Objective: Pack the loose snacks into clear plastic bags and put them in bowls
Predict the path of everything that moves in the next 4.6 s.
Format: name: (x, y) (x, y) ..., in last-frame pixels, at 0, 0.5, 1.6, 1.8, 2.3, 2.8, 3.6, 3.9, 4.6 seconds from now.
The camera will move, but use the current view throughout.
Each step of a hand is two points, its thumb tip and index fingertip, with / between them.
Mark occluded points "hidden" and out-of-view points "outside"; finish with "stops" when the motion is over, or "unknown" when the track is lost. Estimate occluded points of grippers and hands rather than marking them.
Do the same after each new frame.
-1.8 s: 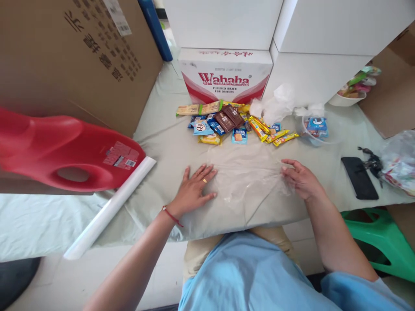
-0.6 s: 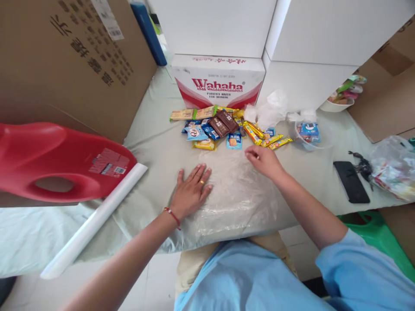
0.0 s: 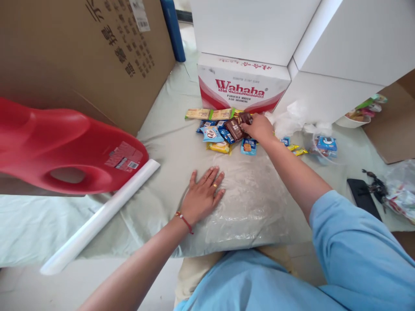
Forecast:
dark brown snack pack: (239, 124) (234, 126) (245, 188) (240, 187) (247, 186) (247, 186) (247, 186) (249, 185) (244, 184)
clear plastic bag: (246, 203) (246, 203) (246, 203) (246, 203) (244, 201) (242, 182) (243, 177) (245, 177) (250, 185)
left hand: (223, 190)/(225, 174) (223, 190)/(225, 174) (223, 190)/(225, 174) (223, 189)/(224, 173) (204, 229)/(219, 215) (199, 169)/(199, 171) (195, 182)/(193, 172) (237, 192)/(247, 184) (221, 181)/(220, 163)
right hand: (240, 124)/(248, 121) (238, 132)/(238, 124) (251, 196)/(247, 185) (250, 194)/(242, 182) (277, 229)/(270, 223) (266, 174)/(267, 178) (251, 159)/(248, 154) (240, 162)/(239, 158) (242, 195)/(231, 192)

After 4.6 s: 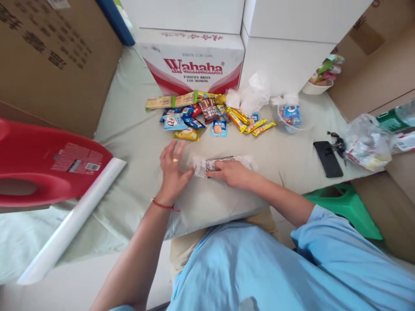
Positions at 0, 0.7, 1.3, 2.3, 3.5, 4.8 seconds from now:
dark brown snack pack: (220, 166) (218, 164) (219, 161) (218, 159) (299, 111) (301, 115)
clear plastic bag: (224, 165) (223, 164) (226, 160) (218, 159) (299, 111) (301, 115)
left hand: (193, 166)/(188, 148) (199, 167)/(196, 169) (222, 175)/(227, 162) (188, 188)/(197, 189) (196, 191)/(195, 189) (195, 196)/(199, 194)
right hand: (217, 175)/(206, 175) (217, 179)/(207, 172) (239, 156)/(242, 150) (216, 165)/(215, 159) (299, 101)/(298, 102) (301, 82)/(298, 84)

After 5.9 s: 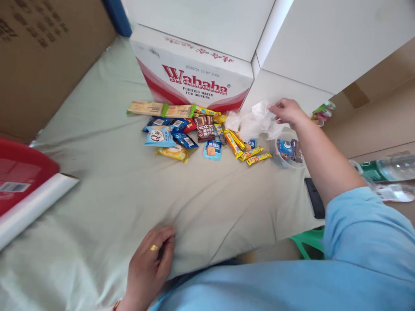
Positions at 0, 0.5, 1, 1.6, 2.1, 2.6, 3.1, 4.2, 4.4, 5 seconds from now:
clear plastic bag: (262, 111) (233, 173) (228, 209) (213, 220) (223, 235) (213, 231) (202, 230) (197, 230) (198, 228) (191, 214)
left hand: (171, 238)/(177, 235) (174, 229)/(185, 223) (190, 223)/(187, 221) (196, 225)/(192, 225) (211, 243)/(206, 231) (202, 243)/(196, 231) (167, 244)/(167, 247) (180, 266)/(178, 253) (202, 259)/(200, 249) (127, 233)/(124, 232)
right hand: (269, 109)/(274, 110) (239, 180)/(236, 174) (231, 217)/(231, 212) (232, 216)/(231, 215) (241, 215)/(238, 213) (223, 232)/(219, 231) (240, 217)/(242, 220) (210, 237)/(216, 238) (210, 238)/(217, 237) (235, 221)/(238, 224)

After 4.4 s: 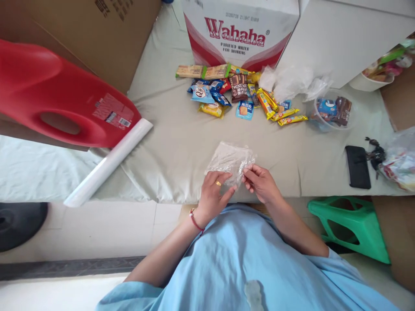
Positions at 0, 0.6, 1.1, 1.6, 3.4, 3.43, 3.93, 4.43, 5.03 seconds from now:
clear plastic bag: (231, 164) (225, 154) (223, 152) (227, 160) (224, 164) (221, 163) (236, 165) (251, 151) (240, 169)
left hand: (234, 186)/(232, 180) (184, 157)/(181, 158) (184, 145)/(177, 139) (213, 157)/(214, 155) unknown
right hand: (241, 169)/(245, 175) (262, 163)/(264, 170) (259, 169)/(259, 173) (264, 146)/(262, 151) (258, 137)/(264, 143) (257, 137)/(263, 143) (262, 144)/(266, 139) (280, 110)/(279, 111) (228, 182)/(221, 173)

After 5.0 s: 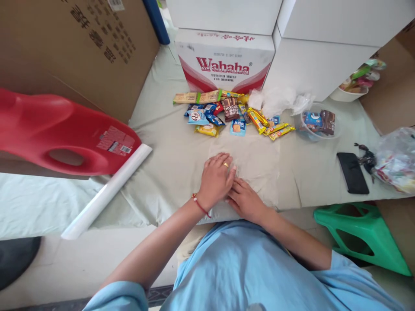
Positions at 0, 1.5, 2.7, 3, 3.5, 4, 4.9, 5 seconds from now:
brown chocolate snack pack: (231, 107) (234, 167) (233, 169) stops
clear plastic bag: (252, 171) (252, 171) (252, 171) (252, 171) (252, 171) (235, 183) (237, 171) (237, 170)
left hand: (232, 168)/(233, 159) (216, 179)/(215, 164) (215, 182)/(214, 166) (215, 182)/(214, 166) (216, 182)/(214, 166) (200, 194)/(213, 182) (205, 182)/(210, 175) (206, 175)/(206, 178)
right hand: (227, 198)/(220, 190) (242, 172)/(237, 165) (236, 176)/(233, 163) (235, 178)/(231, 165) (235, 179)/(231, 165) (256, 213)/(251, 194) (258, 159)/(260, 164) (258, 159)/(261, 164)

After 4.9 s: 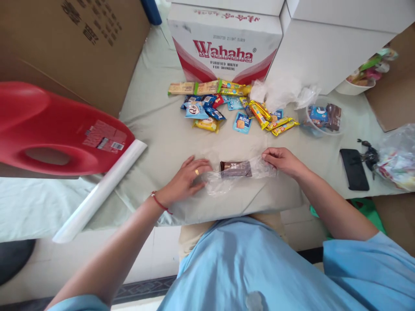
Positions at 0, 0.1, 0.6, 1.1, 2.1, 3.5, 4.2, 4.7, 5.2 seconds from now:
brown chocolate snack pack: (235, 169) (235, 169) (235, 169) (238, 167) (230, 168) (229, 164) (219, 161) (334, 119) (324, 119)
clear plastic bag: (239, 169) (238, 168) (236, 159) (235, 159) (235, 166) (236, 165) (219, 161) (333, 119) (324, 119)
left hand: (205, 180)/(210, 174) (206, 173)/(206, 176) (185, 160)/(186, 156) (230, 168)/(235, 164) (209, 141)/(206, 143) (228, 178)/(234, 160) (200, 196)/(205, 193) (202, 192)/(205, 189) (203, 191)/(205, 189)
right hand: (261, 157)/(263, 161) (261, 157)/(263, 161) (257, 140)/(256, 141) (232, 141)/(232, 141) (232, 177)/(223, 176) (248, 158)/(250, 159) (211, 173)/(213, 160) (344, 117)/(341, 109) (340, 122)/(336, 118)

